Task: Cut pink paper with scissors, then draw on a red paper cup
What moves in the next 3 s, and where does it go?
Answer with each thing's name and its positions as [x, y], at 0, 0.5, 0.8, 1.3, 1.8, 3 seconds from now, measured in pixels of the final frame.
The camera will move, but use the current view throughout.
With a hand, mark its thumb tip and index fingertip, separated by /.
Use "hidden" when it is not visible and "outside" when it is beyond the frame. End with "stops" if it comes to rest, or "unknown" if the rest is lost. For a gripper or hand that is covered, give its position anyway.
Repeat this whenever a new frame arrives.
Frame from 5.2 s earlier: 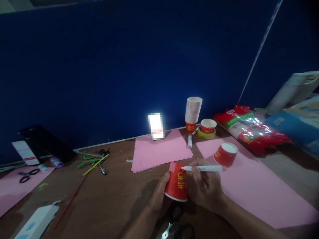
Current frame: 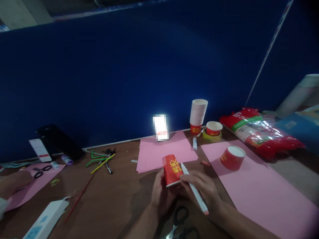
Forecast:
red paper cup with gold print: [172, 170] [172, 166] [172, 165] [173, 162] [172, 164] [173, 166]
white marker with pink end: [194, 189] [194, 176] [192, 175] [193, 174] [191, 174] [190, 177]
left hand: [166, 168]/[177, 166] [166, 167]/[170, 162] [167, 168]/[167, 161] [168, 169]/[166, 160] [176, 174]/[164, 161] [181, 180]/[165, 161]
right hand: [186, 183]/[181, 179] [189, 173]/[183, 168] [184, 175]/[181, 166] [187, 173]/[182, 166] [187, 174]/[182, 166] [187, 178]/[179, 167]

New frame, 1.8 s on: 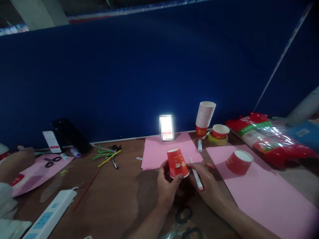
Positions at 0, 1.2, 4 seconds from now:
white marker with pink end: [196, 175] [195, 178] [206, 181]
left hand: [181, 173]/[169, 160] [186, 179]/[170, 160] [173, 171]/[175, 166]
right hand: [192, 174]/[187, 166] [192, 179]/[184, 167] [198, 179]/[190, 175]

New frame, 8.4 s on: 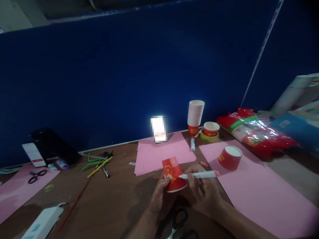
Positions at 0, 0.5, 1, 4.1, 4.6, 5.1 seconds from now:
left hand: [170, 178]/[173, 172] [168, 177]/[171, 174] [167, 176]/[172, 176] [170, 179]/[176, 176] stops

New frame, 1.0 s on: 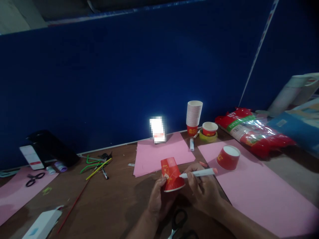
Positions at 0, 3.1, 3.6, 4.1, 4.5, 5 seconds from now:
red paper cup with gold print: [172, 175] [175, 178] [175, 178] [176, 178] [177, 178] [180, 181]
left hand: [166, 177]/[172, 176] [169, 180]/[175, 177] [170, 180]/[176, 176] [171, 179]/[177, 177] [172, 180]/[180, 178] [175, 182]/[180, 171]

